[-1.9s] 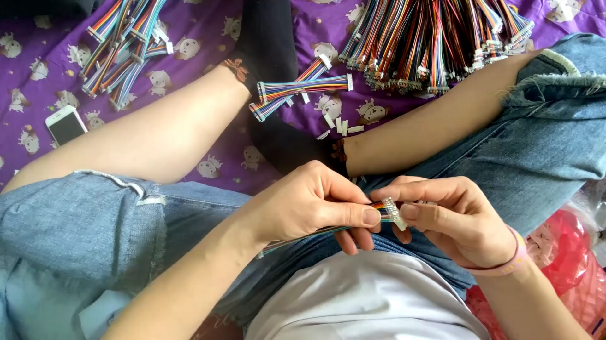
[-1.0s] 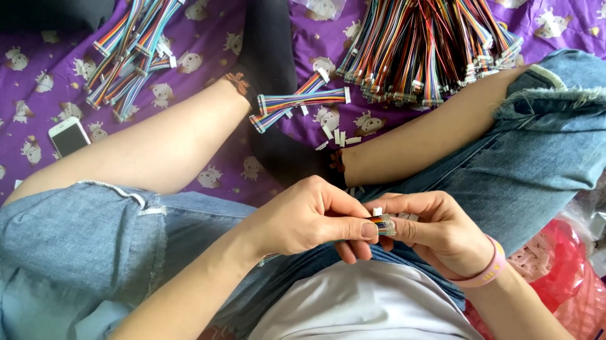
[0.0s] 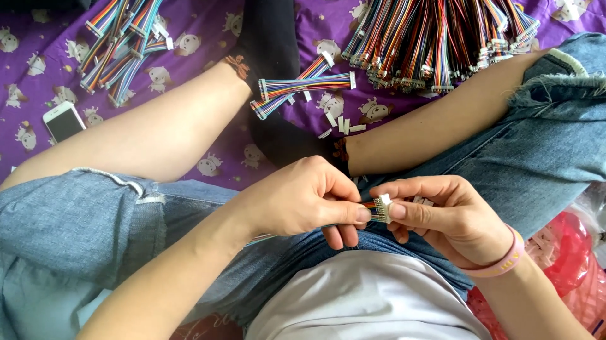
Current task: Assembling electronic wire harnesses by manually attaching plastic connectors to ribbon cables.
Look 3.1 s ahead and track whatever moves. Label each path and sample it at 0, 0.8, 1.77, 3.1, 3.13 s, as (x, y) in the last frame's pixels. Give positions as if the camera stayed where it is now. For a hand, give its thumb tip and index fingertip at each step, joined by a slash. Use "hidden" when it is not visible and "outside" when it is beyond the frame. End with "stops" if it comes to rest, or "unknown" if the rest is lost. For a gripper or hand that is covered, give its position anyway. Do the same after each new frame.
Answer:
multicolored ribbon cable: (320, 223) (321, 225) (328, 206) (339, 194) (338, 194)
small white plastic connector: (385, 207) (384, 202) (383, 197) (377, 190) (376, 190)
left hand: (366, 220)/(360, 233) (368, 213)/(356, 235) (363, 208)/(353, 228) (353, 204)/(340, 211) (354, 203)/(342, 212)
right hand: (400, 211)/(378, 196) (392, 210)/(382, 196) (391, 203)/(385, 190) (381, 198)/(374, 188) (382, 197)/(375, 188)

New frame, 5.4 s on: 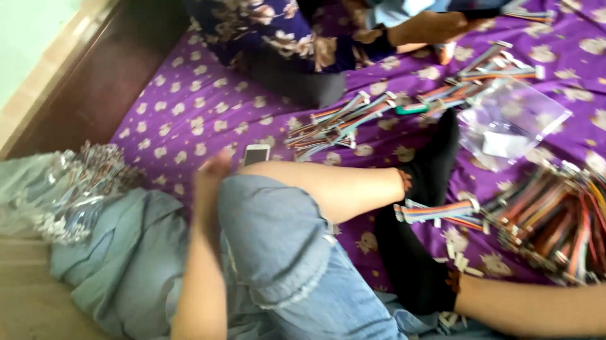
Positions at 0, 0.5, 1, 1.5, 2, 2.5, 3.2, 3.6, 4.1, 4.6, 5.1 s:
white smartphone: (256, 159) (256, 159) (215, 219) (409, 204) (489, 191) (484, 193) (477, 194) (471, 199) (446, 197) stops
left hand: (231, 166)/(235, 162) (245, 248)/(245, 244) (190, 237)/(190, 238) (450, 259)/(420, 180) (503, 254)/(497, 187) (506, 257)/(482, 174) (508, 261)/(481, 178) (463, 200)/(469, 181) (455, 198)/(441, 182) (460, 206)/(449, 180) (463, 202)/(443, 175)

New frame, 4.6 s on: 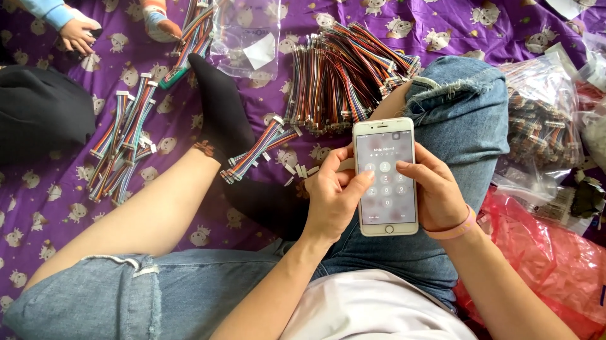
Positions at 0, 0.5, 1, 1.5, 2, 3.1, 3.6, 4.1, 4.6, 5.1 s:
left hand: (376, 174)/(368, 152) (376, 170)/(362, 148) (368, 176)/(364, 149) (366, 181)/(364, 146) (365, 191)/(364, 137) (374, 190)/(353, 130) (373, 191)/(352, 129) (372, 186)/(351, 129) (366, 190)/(353, 128) (362, 193)/(350, 128)
right hand: (397, 164)/(389, 138) (393, 183)/(388, 134) (416, 153)/(389, 126) (415, 149)/(388, 126) (416, 148)/(390, 126) stops

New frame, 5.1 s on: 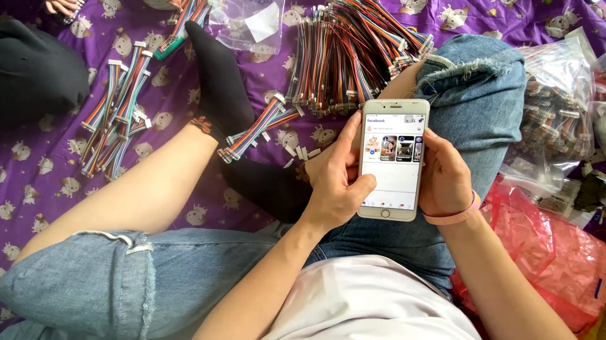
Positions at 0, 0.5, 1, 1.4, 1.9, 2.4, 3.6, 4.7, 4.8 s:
left hand: (369, 181)/(360, 111) (372, 178)/(361, 109) (370, 170)/(363, 108) (372, 165)/(364, 110) (364, 170)/(367, 119) stops
right hand: (430, 132)/(402, 119) (428, 133)/(402, 118) (428, 130)/(402, 115) (403, 151)/(399, 126) (414, 149)/(403, 118) (413, 153)/(404, 118) (413, 151)/(403, 117) (408, 165)/(397, 124) (408, 166)/(398, 125)

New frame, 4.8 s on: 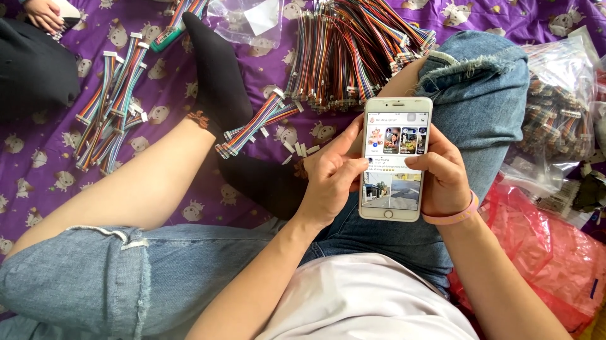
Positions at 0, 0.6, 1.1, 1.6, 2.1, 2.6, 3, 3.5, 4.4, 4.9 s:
right hand: (410, 165)/(400, 123) (409, 161)/(398, 124) (410, 157)/(401, 119) (413, 150)/(403, 113) (407, 162)/(400, 118) (411, 151)/(402, 113) (405, 154)/(401, 116) (406, 154)/(401, 118) (411, 144)/(402, 112) (410, 144)/(402, 113)

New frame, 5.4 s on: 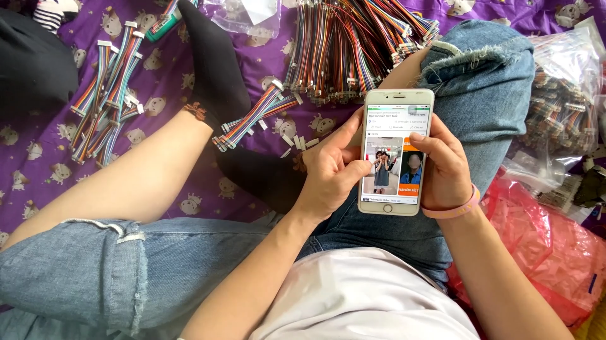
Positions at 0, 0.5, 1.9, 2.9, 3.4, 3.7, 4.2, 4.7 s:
left hand: (369, 168)/(369, 106) (376, 165)/(369, 100) (376, 202)/(355, 111) (372, 171)/(362, 109) (378, 178)/(364, 104) (378, 175)/(364, 103) (358, 156)/(357, 110) (355, 155)/(354, 113)
right hand: (413, 136)/(405, 103) (413, 136)/(404, 105) (419, 133)/(404, 97) (417, 135)/(405, 96) (429, 129)/(410, 91) (427, 131)/(412, 91) (431, 130)/(407, 94) (414, 190)/(399, 113)

